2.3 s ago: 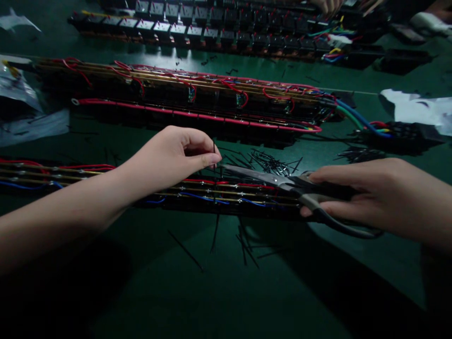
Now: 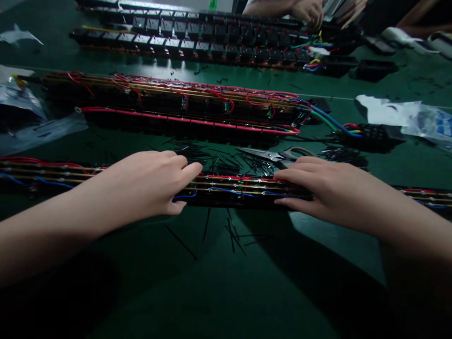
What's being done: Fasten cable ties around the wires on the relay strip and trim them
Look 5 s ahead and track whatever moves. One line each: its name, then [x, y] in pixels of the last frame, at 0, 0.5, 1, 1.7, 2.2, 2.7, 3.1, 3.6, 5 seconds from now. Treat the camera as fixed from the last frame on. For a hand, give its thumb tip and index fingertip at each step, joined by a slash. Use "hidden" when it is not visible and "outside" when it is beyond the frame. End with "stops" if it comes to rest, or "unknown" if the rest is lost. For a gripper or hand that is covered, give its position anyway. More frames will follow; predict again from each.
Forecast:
long wired relay strip: [239, 190] [246, 192] [256, 194] [262, 195] [275, 194] stops
left hand: [179, 198]/[187, 180] [192, 195]/[199, 179] [195, 203]/[207, 175] [166, 200]/[177, 180] [180, 200]/[191, 178] [188, 206]/[199, 185] [189, 253]/[185, 261] [194, 241]/[195, 250] [196, 240]/[198, 245]
right hand: [280, 198]/[275, 186] [292, 197]/[286, 188] unknown

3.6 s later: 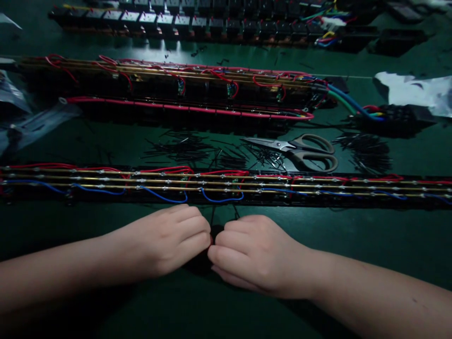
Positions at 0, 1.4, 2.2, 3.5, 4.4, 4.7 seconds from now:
black cable tie: hidden hidden [213, 243] [269, 210] [238, 183] [237, 172]
left hand: [199, 242]/[199, 251] [201, 241]/[203, 246] [213, 241]/[202, 232] [209, 245]/[216, 236] [226, 172]/[222, 174] [226, 160]/[228, 157]
right hand: [213, 264]/[219, 260] [219, 307]/[237, 290] [213, 256]/[213, 252] [276, 221]/[277, 231] [249, 198]/[244, 201] [246, 201]/[242, 200]

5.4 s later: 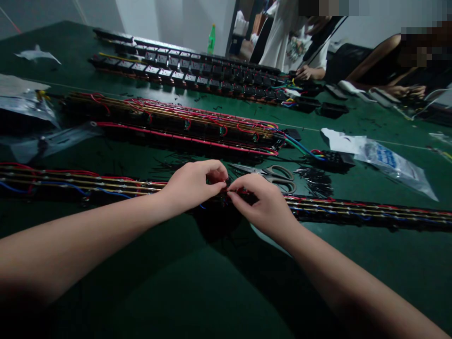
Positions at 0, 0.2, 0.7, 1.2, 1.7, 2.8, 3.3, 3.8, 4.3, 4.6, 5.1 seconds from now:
black cable tie: [227, 187] [227, 183] [227, 187] [227, 187] [230, 187] [231, 186] [230, 187] [231, 183] [230, 180] [225, 178] [222, 178]
right hand: [231, 192]/[228, 195] [230, 187]/[230, 190] [232, 189]/[229, 191] [230, 189]/[228, 189] [233, 187]/[234, 189] [236, 187]/[234, 190] [233, 184]/[235, 189] [238, 179]/[242, 180] [236, 183]/[234, 182] [234, 187]/[230, 188] [231, 191]/[225, 190]

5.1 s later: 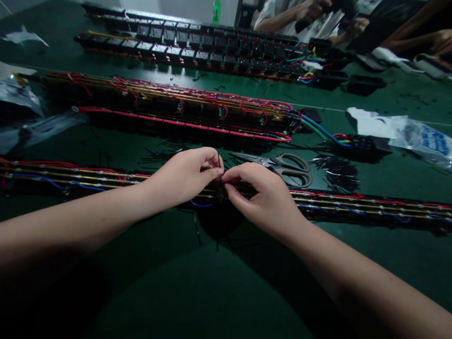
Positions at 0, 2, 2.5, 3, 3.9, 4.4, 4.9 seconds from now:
black cable tie: [220, 169] [225, 169] [226, 168] [224, 170] [223, 168] [224, 173] [222, 180]
bunch of black cable ties: hidden hidden hidden [19, 102] [176, 236] [209, 257] [200, 260]
left hand: [222, 171]/[221, 174] [46, 127]/[36, 118] [42, 118]/[32, 116] [16, 101]/[24, 103] [129, 268]/[144, 266] [196, 260]/[219, 258] [183, 214]/[182, 215]
right hand: [229, 184]/[222, 184] [229, 181]/[223, 184] [230, 181]/[224, 183] [229, 179]/[223, 182] [228, 183]/[223, 183] [228, 184]/[222, 185] [226, 198]/[220, 199]

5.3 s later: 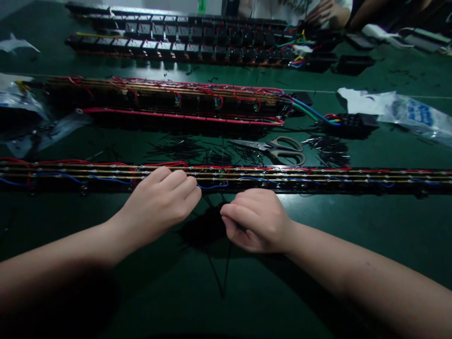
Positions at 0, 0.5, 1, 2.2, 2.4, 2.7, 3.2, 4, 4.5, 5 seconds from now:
black cable tie: hidden [217, 210] [242, 192] [239, 195] [238, 197] [239, 197] [240, 194] [237, 146] [239, 148] [235, 149]
left hand: [189, 190]/[189, 195] [208, 209]/[210, 211] [211, 215]/[201, 219] [206, 218]/[210, 218] [196, 195]/[218, 189] [198, 196]/[204, 194] [191, 184]/[196, 185] [207, 205]/[198, 197] [199, 187]/[205, 180] [199, 183]/[205, 180]
right hand: [225, 216]/[224, 219] [223, 214]/[216, 213] [248, 188]/[245, 190] [240, 194]/[240, 196] [239, 193]/[239, 195] [239, 196]/[239, 198] [242, 192]/[243, 194] [239, 136]/[243, 137] [238, 141]/[242, 142] [236, 145]/[239, 146]

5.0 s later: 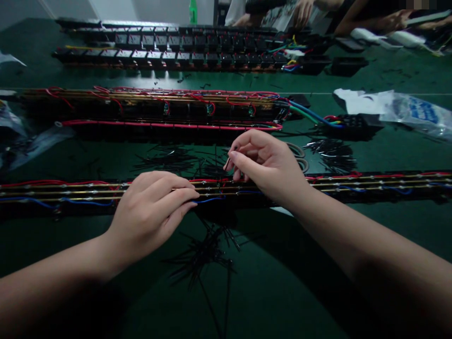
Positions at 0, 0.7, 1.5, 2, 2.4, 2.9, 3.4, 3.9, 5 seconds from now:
black cable tie: [228, 160] [213, 182] [216, 184] [216, 186] [215, 187] [215, 192] [215, 194] stops
left hand: [189, 200]/[195, 196] [196, 193]/[205, 190] [207, 202]/[209, 205] [210, 205]/[213, 202] [211, 202]/[213, 201] [209, 196]/[209, 198] stops
right hand: [229, 155]/[232, 156] [218, 179]/[217, 181] [222, 174]/[218, 178] [222, 178]/[219, 180] [221, 179]/[218, 181] [222, 188]/[217, 187] [223, 189]/[216, 194] [223, 191]/[216, 195] [220, 192]/[214, 196]

